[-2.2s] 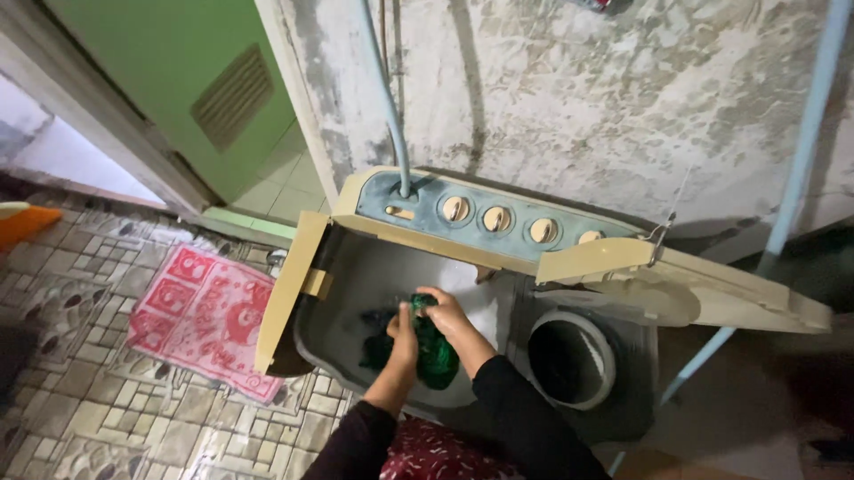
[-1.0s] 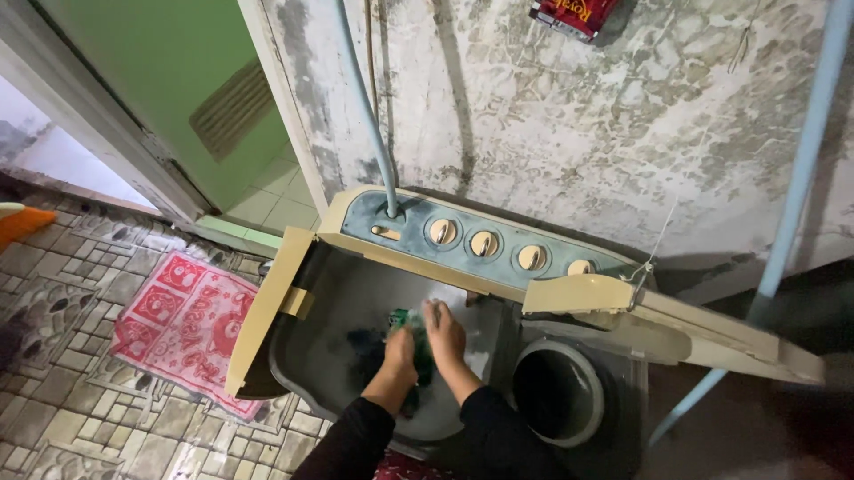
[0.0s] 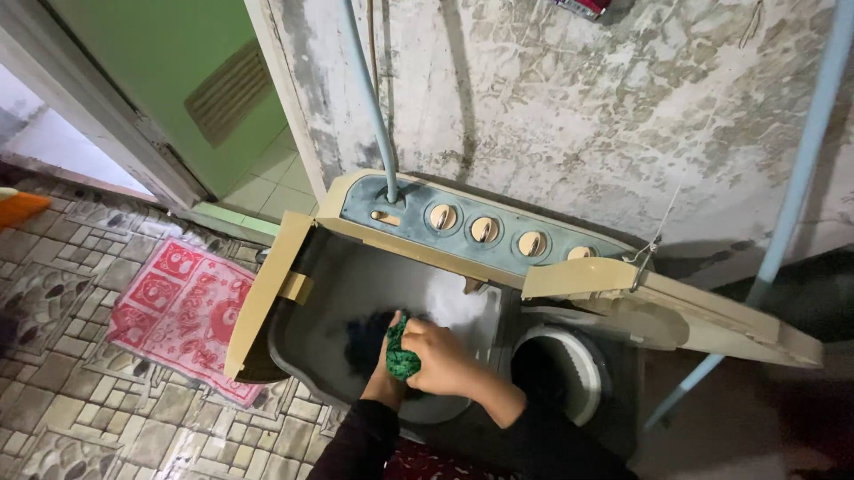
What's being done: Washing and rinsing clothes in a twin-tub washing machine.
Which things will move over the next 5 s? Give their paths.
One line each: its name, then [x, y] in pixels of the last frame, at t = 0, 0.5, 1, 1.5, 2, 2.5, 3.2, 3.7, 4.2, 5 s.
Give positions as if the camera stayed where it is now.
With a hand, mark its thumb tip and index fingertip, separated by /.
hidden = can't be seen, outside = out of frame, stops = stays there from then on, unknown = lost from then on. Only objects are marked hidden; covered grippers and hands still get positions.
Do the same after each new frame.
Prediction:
green patterned garment: [402, 355] [423, 325] [419, 337] [419, 321] [400, 320] [436, 342] [537, 374] hidden hidden hidden
blue garment: [363, 341] [363, 341] [363, 341] [363, 341] [363, 341] [363, 341] [363, 341] [363, 341] [373, 346] [389, 354]
left hand: [392, 320]/[413, 326] [401, 323]/[425, 319] [384, 327]/[414, 330] [441, 337]/[433, 317] [430, 335]/[401, 308] [435, 374]/[415, 312] [420, 358]/[411, 343] [358, 361]/[355, 343] [339, 359]/[320, 335] [354, 358]/[342, 337]
right hand: [408, 381]/[408, 355] [459, 280]/[457, 277] [436, 288]/[429, 286] [387, 297]/[400, 281] [392, 303]/[397, 283] [436, 320]/[449, 306] [533, 380]/[539, 386] [442, 338]/[440, 333] [365, 354]/[359, 341] [409, 364]/[408, 354]

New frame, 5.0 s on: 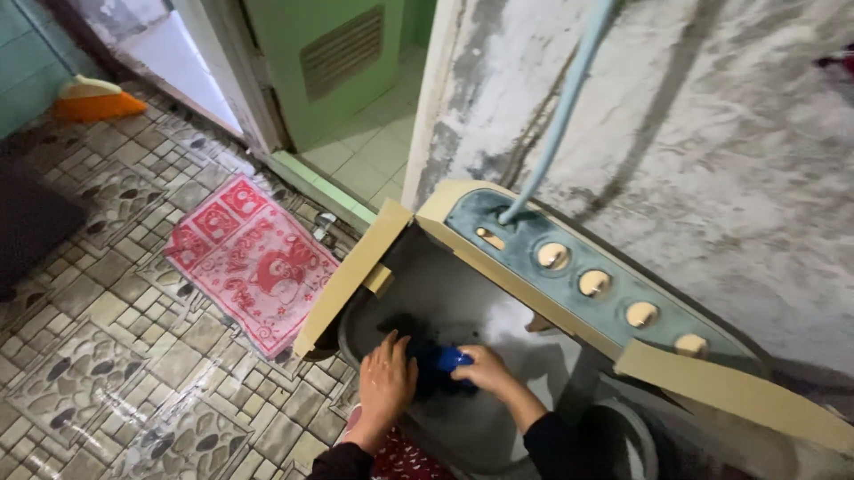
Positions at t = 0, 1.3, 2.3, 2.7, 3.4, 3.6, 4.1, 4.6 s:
blue garment: [446, 361] [475, 371] [480, 348] [463, 366] [484, 368] [494, 332] [520, 372] [497, 346]
left hand: [413, 358]/[406, 331] [476, 333]/[458, 323] [474, 322]/[471, 321] [456, 302]/[464, 317] [478, 296]/[477, 313] [446, 250]/[437, 262] [450, 260]/[446, 247] [454, 282]/[476, 300]
right hand: [455, 372]/[454, 361] [474, 323]/[468, 311] [495, 307]/[482, 305] [460, 343]/[473, 343] [509, 316]/[503, 328] [537, 335]/[547, 345] [589, 375]/[571, 342] [543, 330]/[517, 320]

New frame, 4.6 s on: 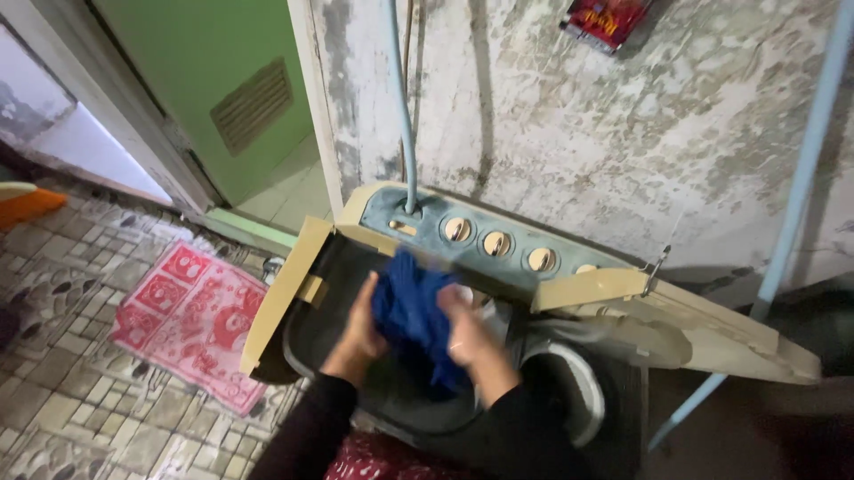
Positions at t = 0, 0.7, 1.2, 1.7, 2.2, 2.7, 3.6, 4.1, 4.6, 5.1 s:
blue garment: [416, 317] [424, 342] [409, 338] [435, 316] [420, 333] [404, 361] [406, 380] [417, 334] [403, 364] [416, 353]
left hand: [378, 278]/[403, 290] [418, 309]/[430, 321] [381, 254]/[415, 274] [403, 326]/[405, 341] [390, 313]/[415, 323] [386, 304]/[403, 308] [399, 319]/[411, 331] [394, 295]/[409, 308] [395, 310]/[413, 321] [411, 320]/[423, 332]
right hand: [447, 293]/[432, 294] [429, 284]/[440, 291] [407, 322]/[414, 282] [463, 255]/[462, 264] [467, 271]/[472, 284] [398, 316]/[400, 307] [402, 307]/[407, 313] [441, 315]/[446, 311] [383, 313]/[399, 319] [415, 292]/[420, 296]

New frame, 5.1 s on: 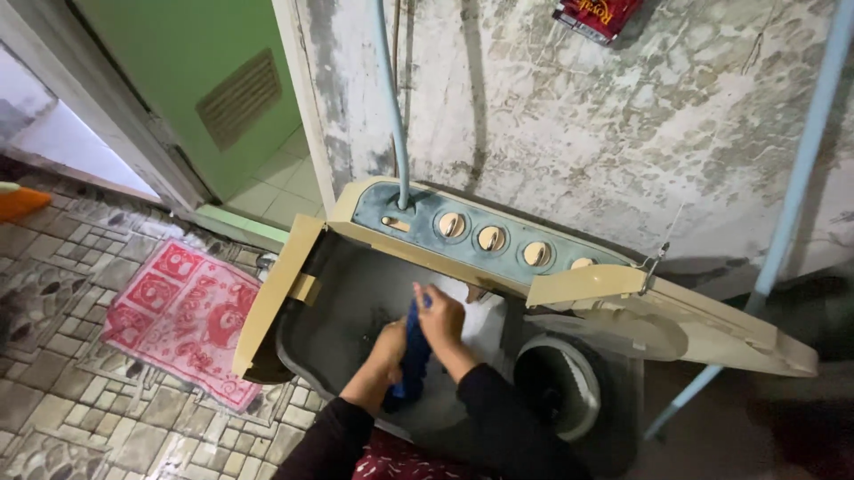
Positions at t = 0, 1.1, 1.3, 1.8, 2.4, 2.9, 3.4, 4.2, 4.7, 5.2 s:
blue garment: [414, 352] [406, 351] [401, 341] [402, 341] [400, 379] [393, 387] [405, 360] [412, 346] [412, 338] [400, 343]
left hand: [407, 318]/[419, 329] [393, 314]/[406, 326] [378, 297]/[414, 317] [390, 308]/[407, 315] [403, 311]/[413, 312] [400, 328]/[406, 327] [398, 320]/[407, 328] [371, 305]/[426, 318] [403, 322]/[413, 329] [383, 310]/[407, 320]
right hand: [411, 291]/[416, 295] [402, 278]/[412, 292] [419, 280]/[420, 290] [432, 316]/[433, 316] [388, 318]/[402, 326] [389, 311]/[400, 325] [392, 302]/[405, 320] [448, 274]/[420, 277] [378, 313]/[399, 323] [415, 287]/[430, 307]

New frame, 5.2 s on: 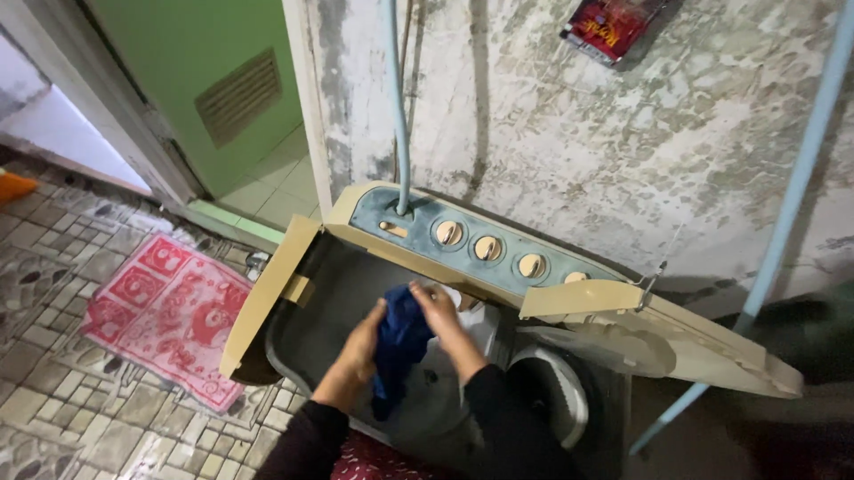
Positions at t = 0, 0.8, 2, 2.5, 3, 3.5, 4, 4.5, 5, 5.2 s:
blue garment: [400, 341] [393, 368] [450, 330] [417, 352] [410, 352] [406, 346] [398, 346] [411, 360] [425, 332] [415, 334]
left hand: [385, 308]/[408, 319] [400, 318]/[412, 326] [373, 321]/[386, 320] [400, 314]/[415, 324] [411, 315]/[408, 328] [401, 335]/[396, 321] [387, 303]/[409, 315] [419, 301]/[427, 310] [399, 328]/[397, 315] [393, 302]/[405, 296]
right hand: [416, 288]/[430, 308] [378, 313]/[398, 323] [544, 293]/[525, 289] [412, 300]/[425, 311] [430, 314]/[453, 294] [421, 322]/[432, 326] [415, 317]/[416, 315] [423, 302]/[436, 283] [440, 303]/[448, 287] [432, 309]/[446, 287]

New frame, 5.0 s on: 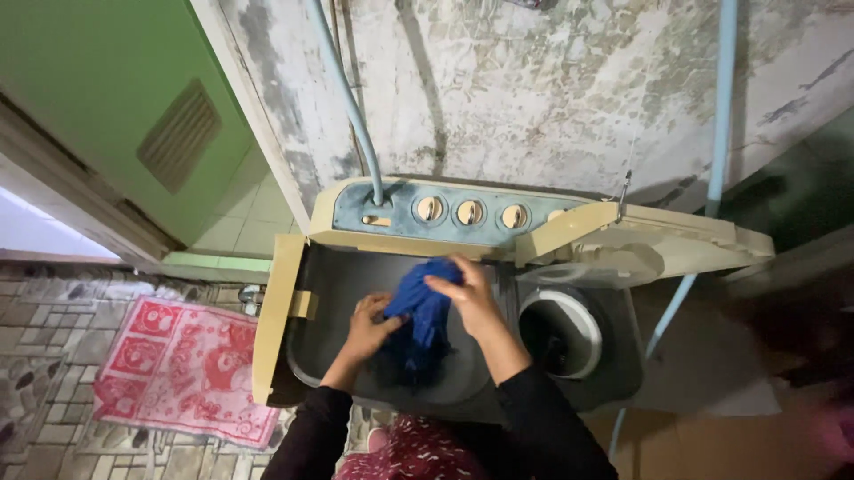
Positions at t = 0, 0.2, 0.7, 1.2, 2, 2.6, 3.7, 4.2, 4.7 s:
blue garment: [422, 312] [413, 316] [404, 320] [418, 337] [414, 332] [417, 327] [402, 331] [414, 329] [416, 334]
left hand: [397, 316]/[392, 304] [383, 293]/[394, 284] [395, 298]/[406, 293] [394, 292]/[399, 289] [401, 299]/[411, 305] [391, 302]/[402, 309] [385, 293]/[399, 292] [383, 273]/[403, 278] [406, 307]/[406, 305]
right hand: [427, 279]/[431, 262] [421, 287]/[430, 263] [403, 297]/[416, 301] [404, 313]/[409, 287] [418, 314]/[425, 316] [379, 330]/[393, 298] [383, 316]/[400, 300] [404, 312]/[404, 289] [413, 313]/[424, 312]

